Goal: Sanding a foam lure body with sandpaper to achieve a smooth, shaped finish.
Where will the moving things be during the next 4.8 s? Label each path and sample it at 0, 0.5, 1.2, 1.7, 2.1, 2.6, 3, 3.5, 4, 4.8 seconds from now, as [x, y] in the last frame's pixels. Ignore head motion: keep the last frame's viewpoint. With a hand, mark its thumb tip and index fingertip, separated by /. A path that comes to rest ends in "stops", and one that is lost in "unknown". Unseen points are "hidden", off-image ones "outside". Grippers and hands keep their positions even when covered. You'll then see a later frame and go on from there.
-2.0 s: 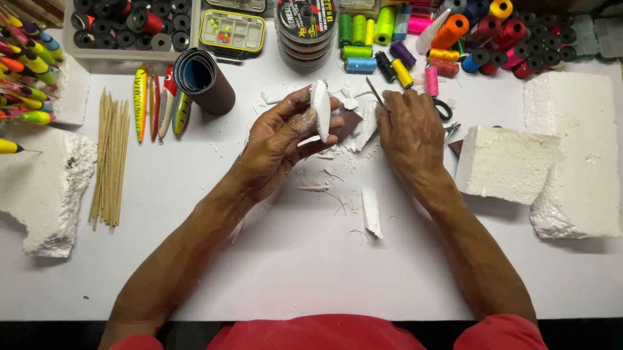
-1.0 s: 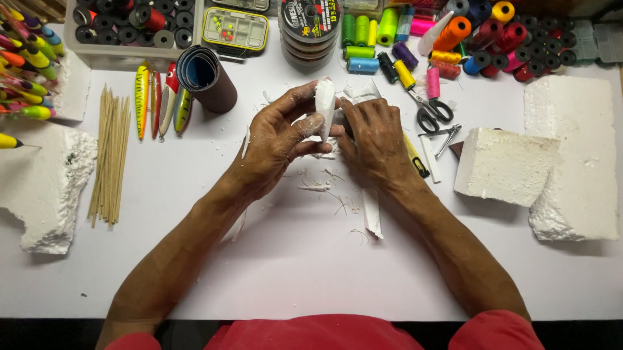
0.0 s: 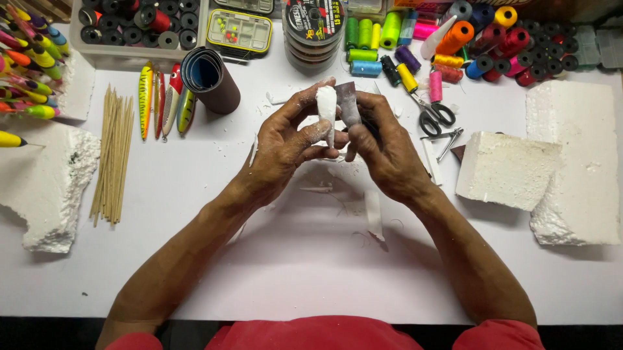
white foam lure body: [327, 113] [332, 119] [330, 126] [332, 124] [330, 126] [329, 135] [327, 142] [336, 131] [334, 134] [331, 140]
blue-backed sandpaper piece: [349, 105] [358, 80] [338, 100] [349, 93] [343, 103] [335, 125] [342, 122] [360, 93] [341, 132] [348, 116]
left hand: [327, 123]/[332, 81] [329, 127]/[337, 110] [330, 128]/[337, 117] [332, 131]/[337, 118] [333, 131]/[339, 111] [336, 133]/[341, 112] [329, 130]/[339, 112] [330, 132]/[343, 113] [327, 129]/[340, 111] [320, 134]/[342, 115]
right hand: [355, 126]/[347, 98] [378, 105]/[373, 81] [363, 121]/[342, 101] [372, 119]/[351, 98] [361, 122]/[339, 103] [353, 132]/[328, 120] [360, 126]/[335, 113] [378, 111]/[356, 91] [361, 133]/[331, 125] [368, 121]/[342, 107]

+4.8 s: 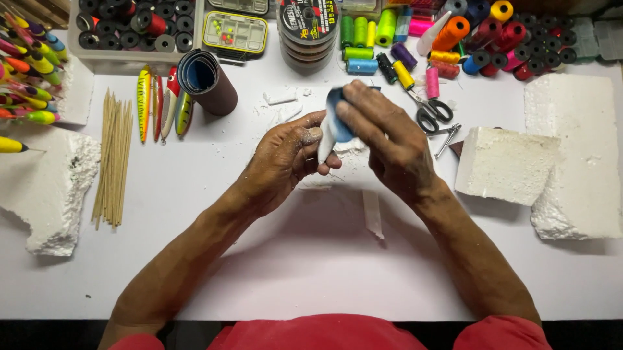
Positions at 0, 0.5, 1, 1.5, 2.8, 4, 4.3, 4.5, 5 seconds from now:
blue-backed sandpaper piece: [339, 115] [350, 106] [331, 142] [329, 135] [356, 100] [361, 102] [352, 102] [337, 139] [349, 94]
right hand: [362, 120]/[335, 106] [371, 117]/[346, 98] [352, 136]/[322, 131] [350, 133]/[321, 126] [378, 109]/[348, 90] [383, 111]/[356, 90] [376, 107]/[346, 91] [357, 133]/[325, 127] [378, 104]/[348, 86]

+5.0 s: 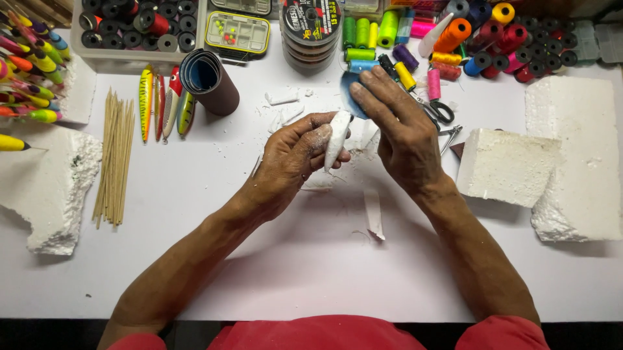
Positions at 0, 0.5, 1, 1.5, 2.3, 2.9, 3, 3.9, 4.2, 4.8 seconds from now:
white foam lure body: [337, 139] [331, 136] [324, 142] [331, 137] [329, 136] [330, 136] [330, 136] [337, 132] stops
blue-backed sandpaper piece: [352, 94] [353, 123] [340, 148] [360, 109] [352, 143] [365, 115] [352, 149] [373, 111] [374, 106] [369, 108]
right hand: [381, 105]/[351, 87] [377, 118]/[346, 104] [359, 134]/[327, 130] [384, 107]/[352, 91] [367, 135]/[338, 123] [384, 115]/[358, 93] [364, 140]/[337, 128] [385, 117]/[364, 91] stops

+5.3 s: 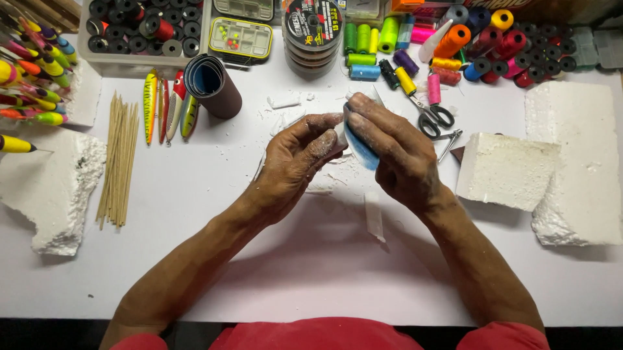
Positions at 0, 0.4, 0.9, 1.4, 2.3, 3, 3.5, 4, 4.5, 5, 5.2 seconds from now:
white foam lure body: [339, 137] [339, 130] [334, 129] [335, 134] [338, 127] [331, 122] [327, 120] [336, 131] [331, 128] stops
blue-backed sandpaper piece: [359, 142] [359, 106] [356, 130] [348, 128] [361, 113] [348, 112] [343, 115] [350, 110] [347, 110] stops
left hand: [335, 133]/[346, 117] [334, 134]/[338, 115] [336, 133]/[333, 107] [340, 140]/[340, 113] [338, 134]/[336, 112] [331, 122]/[327, 106] [322, 116]/[319, 102] [338, 128]/[333, 115] [331, 127]/[327, 113] [333, 130]/[328, 116] [329, 125]/[325, 112]
right hand: [371, 143]/[344, 118] [377, 114]/[352, 97] [371, 129]/[347, 110] [361, 129]/[337, 107] [355, 133]/[353, 104] [358, 137]/[347, 104] [351, 146]/[343, 105] [350, 137]/[342, 97] [352, 138]/[341, 100] [348, 142]/[335, 106] [351, 144]/[337, 110]

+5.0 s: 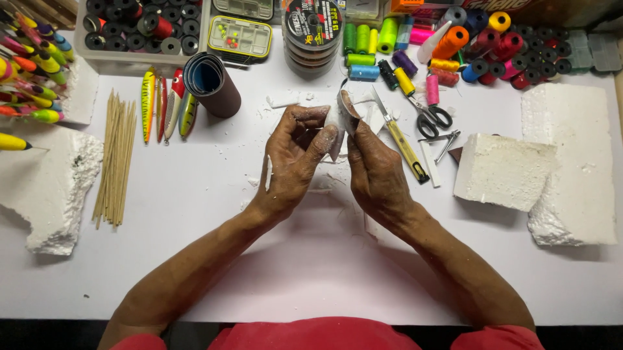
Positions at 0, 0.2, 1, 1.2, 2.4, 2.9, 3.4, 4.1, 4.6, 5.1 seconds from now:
blue-backed sandpaper piece: [349, 110] [345, 111] [344, 111] [344, 112] [349, 108] [349, 108] [349, 110] [343, 113] [343, 113] [378, 98]
right hand: [349, 141]/[337, 105] [351, 143]/[338, 110] [350, 142]/[338, 105] [350, 143]/[337, 105] [353, 136]/[343, 99] [352, 136]/[342, 100] [352, 139]/[339, 103] [350, 144]/[338, 106] [350, 143]/[335, 108] [390, 122]/[412, 72]

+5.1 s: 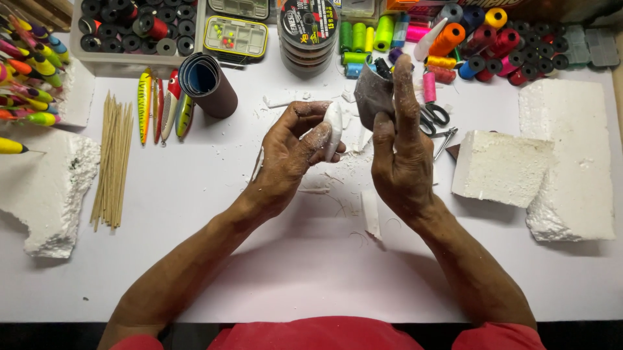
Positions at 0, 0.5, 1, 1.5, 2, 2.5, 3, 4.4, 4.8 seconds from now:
white foam lure body: [333, 129] [345, 142] [332, 124] [329, 125] [333, 128] [330, 121] [326, 119] [334, 131] [326, 123]
blue-backed sandpaper piece: [373, 95] [356, 101] [371, 95] [337, 105] [379, 95] [338, 98] [339, 109] [342, 107] [339, 112]
left hand: [326, 129]/[330, 111] [338, 140]/[338, 118] [333, 129]/[336, 105] [332, 128]/[330, 112] [329, 128]/[334, 110] [318, 119]/[325, 102] [325, 121]/[319, 104] [339, 134]/[332, 120] [328, 121]/[322, 108]
right hand: [386, 119]/[407, 69] [361, 114]/[346, 119] [384, 106]/[397, 58] [345, 134]/[334, 108] [390, 116]/[385, 92] [349, 131]/[338, 104] [349, 134]/[339, 110] [347, 131]/[337, 103] [346, 135]/[334, 106]

